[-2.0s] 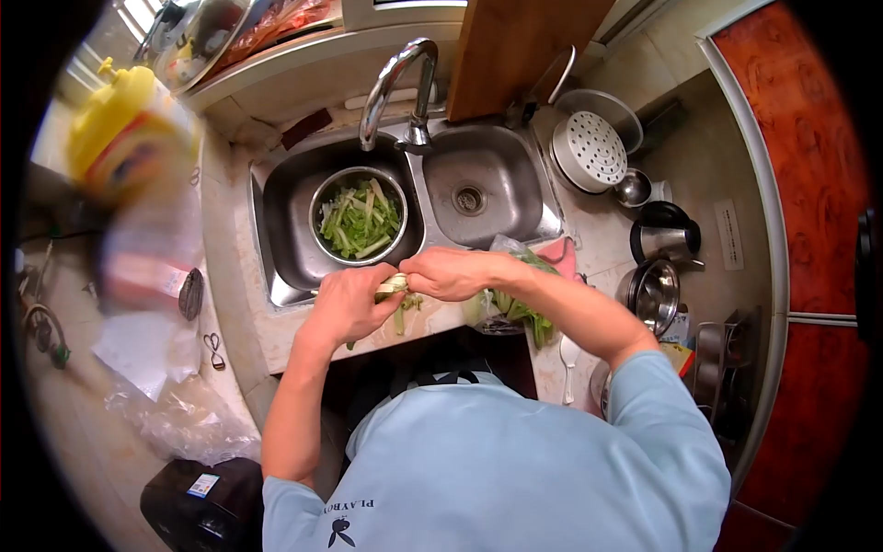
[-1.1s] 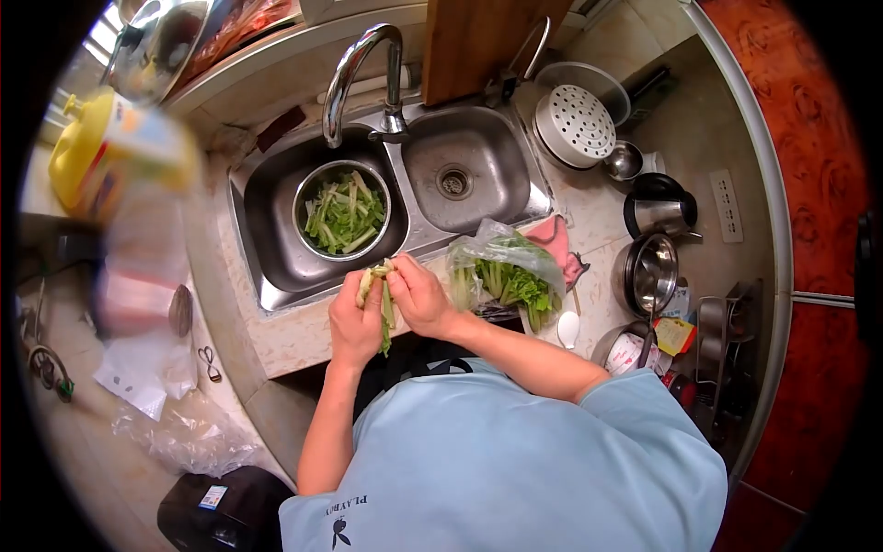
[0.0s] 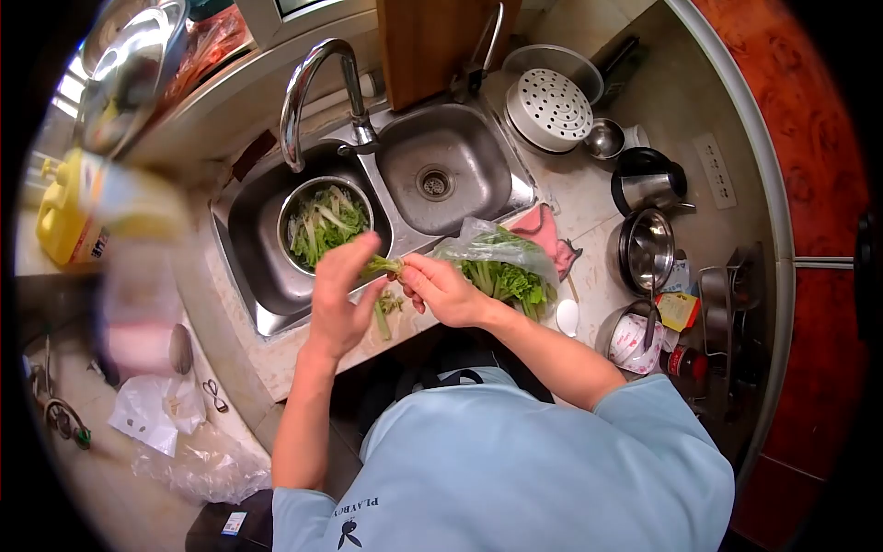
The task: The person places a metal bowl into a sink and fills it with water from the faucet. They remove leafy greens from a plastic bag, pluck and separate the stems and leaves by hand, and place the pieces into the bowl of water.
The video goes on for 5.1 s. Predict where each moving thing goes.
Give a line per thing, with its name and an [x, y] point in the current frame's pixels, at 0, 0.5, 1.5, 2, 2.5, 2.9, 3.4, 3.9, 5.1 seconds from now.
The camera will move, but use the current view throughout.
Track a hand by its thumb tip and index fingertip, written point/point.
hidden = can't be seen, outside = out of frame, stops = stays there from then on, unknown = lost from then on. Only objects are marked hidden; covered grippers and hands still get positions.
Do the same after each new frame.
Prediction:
leafy green stalk bunch: hidden hidden hidden hidden hidden [464, 280] [465, 266] [497, 269] [448, 287]
clear plastic bag of greens: [499, 270] [499, 270] [499, 270] [499, 270] [505, 271] [511, 269] [508, 266] [506, 256] [516, 262]
left hand: [375, 276]/[371, 240] [377, 288]/[378, 282] [370, 289]/[365, 284] [323, 273]/[310, 263] [469, 311]/[474, 295] [448, 318]/[449, 309] [441, 314]/[438, 294] [444, 289]/[427, 288] [414, 301]/[413, 285]
right hand: [404, 270]/[400, 286] [391, 288]/[392, 283] [388, 269]/[387, 276] [410, 307]/[413, 298] [491, 306]/[489, 306] [459, 298]/[469, 297] [467, 286]/[473, 272] [522, 270]/[520, 266] [486, 290]/[476, 273]

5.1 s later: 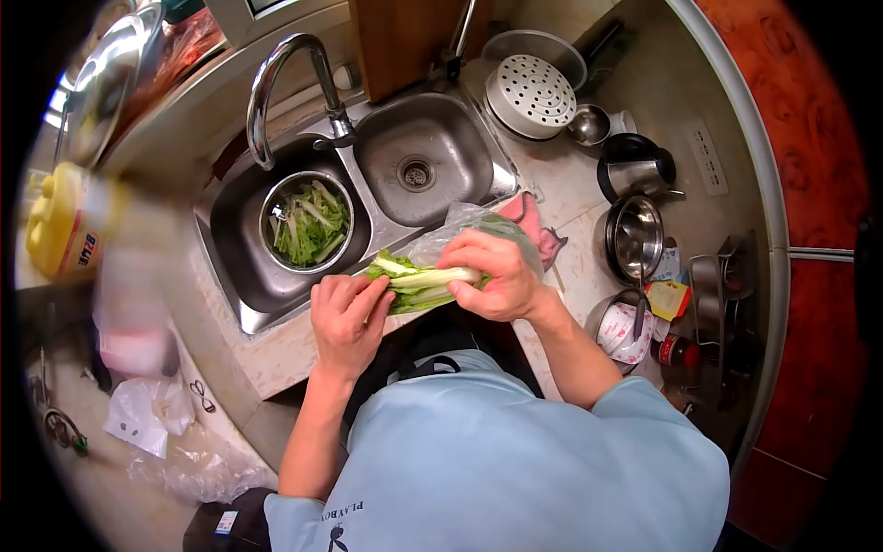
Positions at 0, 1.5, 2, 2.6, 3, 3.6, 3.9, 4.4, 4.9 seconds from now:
leafy green stalk bunch: [419, 282] [381, 291] [374, 300] [401, 304] [397, 300] [366, 297] [373, 294] [410, 288] [405, 269]
left hand: [386, 296]/[384, 280] [296, 295]/[293, 270] [353, 294]/[352, 276] [333, 286]/[334, 285] [335, 286]/[352, 301] [361, 291]/[349, 266] [358, 286]/[350, 264] [358, 302]/[356, 314] [303, 233]/[308, 242]
right hand: [458, 284]/[447, 266] [409, 241]/[401, 257] [362, 285]/[365, 257] [378, 293]/[360, 278] [380, 271]/[359, 277] [348, 283]/[340, 255] [349, 281]/[352, 267] [356, 274]/[376, 277] [393, 197]/[386, 220]

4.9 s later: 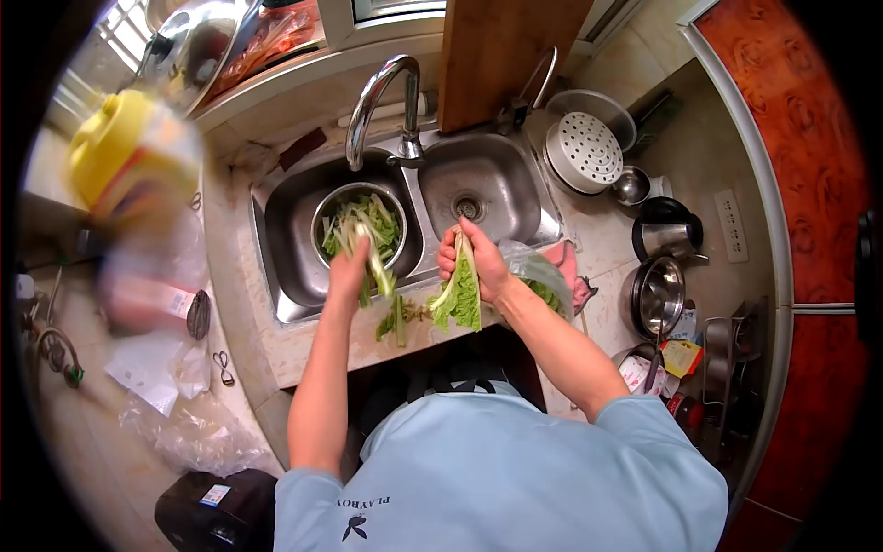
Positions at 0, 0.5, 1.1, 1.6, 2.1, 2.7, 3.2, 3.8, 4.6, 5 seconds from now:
leafy green stalk bunch: [461, 287] [428, 316] [447, 325] [396, 307] [394, 344] [397, 330] [394, 322] [382, 311] [351, 244] hidden
left hand: [366, 238]/[365, 247] [428, 289]/[437, 285] [405, 287]/[410, 301] [419, 307]/[420, 292] [419, 343]/[408, 348] [405, 317]/[407, 318] [418, 310]/[415, 304] [376, 269]/[381, 283] [287, 184]/[294, 180] [388, 249]/[373, 211]
right hand: [461, 221]/[452, 240] [435, 260]/[433, 266] [425, 285]/[426, 298] [424, 296]/[416, 279] [436, 335]/[441, 333] [418, 307]/[421, 327] [412, 301]/[422, 305] [450, 254]/[437, 278] [471, 308]/[462, 328] [434, 317]/[434, 332]

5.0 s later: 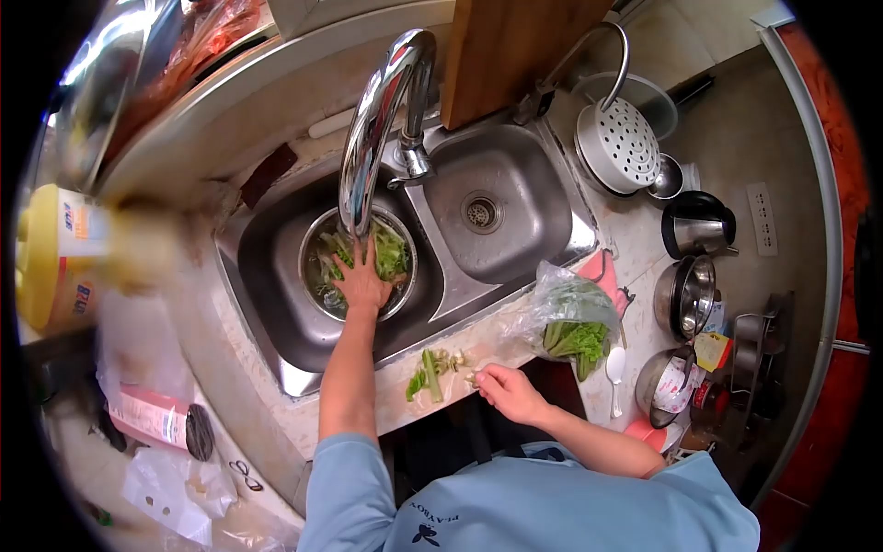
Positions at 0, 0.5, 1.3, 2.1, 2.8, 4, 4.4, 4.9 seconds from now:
leafy green stalk bunch: hidden hidden hidden [556, 320] [558, 368] [599, 405] [510, 418] [444, 413]
left hand: [396, 281]/[370, 238] [350, 281]/[341, 254] [410, 355]/[400, 348] [577, 323]/[559, 310] [565, 362]/[565, 349] [595, 428]/[635, 402] [533, 434]/[561, 408] [460, 419]/[474, 402]
right hand: [478, 377]/[478, 389] [479, 375]/[485, 372] [490, 392]/[491, 377] [559, 349]/[566, 330] [574, 369]/[562, 363] [620, 439]/[611, 444] [555, 423]/[544, 441] [482, 405]/[489, 417]

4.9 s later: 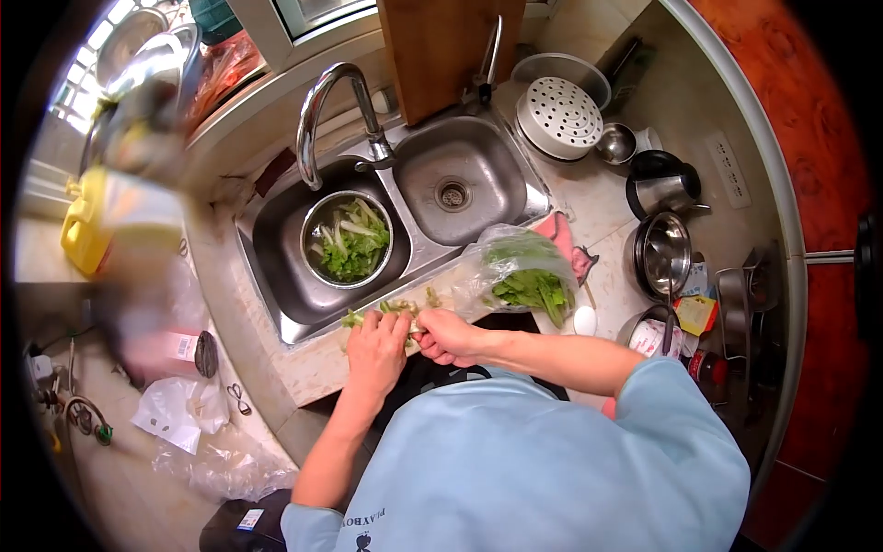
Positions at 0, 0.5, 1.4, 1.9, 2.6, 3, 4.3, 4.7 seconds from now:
leafy green stalk bunch: [384, 327] [396, 324] [332, 281] [367, 292] [390, 265] [428, 240] [363, 274] [351, 285]
left hand: [398, 335]/[406, 317] [391, 331]/[392, 316] [315, 249]/[325, 244] [337, 261]/[357, 243] [362, 291]/[366, 288] [292, 297]/[313, 298] [356, 283]/[357, 283] [329, 286]/[333, 279]
right hand: [418, 325]/[422, 335] [405, 321]/[410, 313] [426, 321]/[426, 310] [398, 308]/[396, 325] [393, 281]/[392, 301] [426, 234]/[407, 260] [415, 244]/[403, 263] [393, 261]/[398, 277]

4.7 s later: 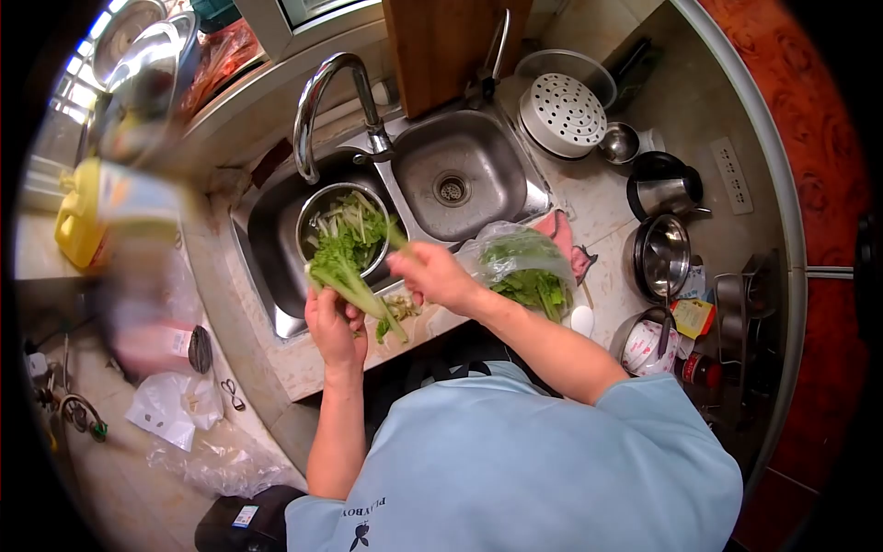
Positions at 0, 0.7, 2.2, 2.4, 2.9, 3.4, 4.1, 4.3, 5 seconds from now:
leafy green stalk bunch: [348, 283] [367, 263] [347, 291] [346, 299] [344, 301] [341, 305] [358, 293] [351, 294] [356, 304]
left hand: [325, 283]/[329, 276] [373, 269]/[374, 268] [353, 261]/[361, 272] [339, 267]/[357, 282] [325, 272]/[348, 287] [305, 278]/[328, 289] [381, 294]/[379, 281] [367, 290]/[366, 280] [364, 288]/[369, 287]
right hand: [392, 259]/[396, 274] [380, 281]/[392, 278] [393, 310]/[393, 322] [388, 313]/[387, 326] [384, 317]/[383, 330] [390, 316]/[386, 322] [390, 309]/[393, 314] [394, 293]/[393, 305] [398, 279]/[397, 289]

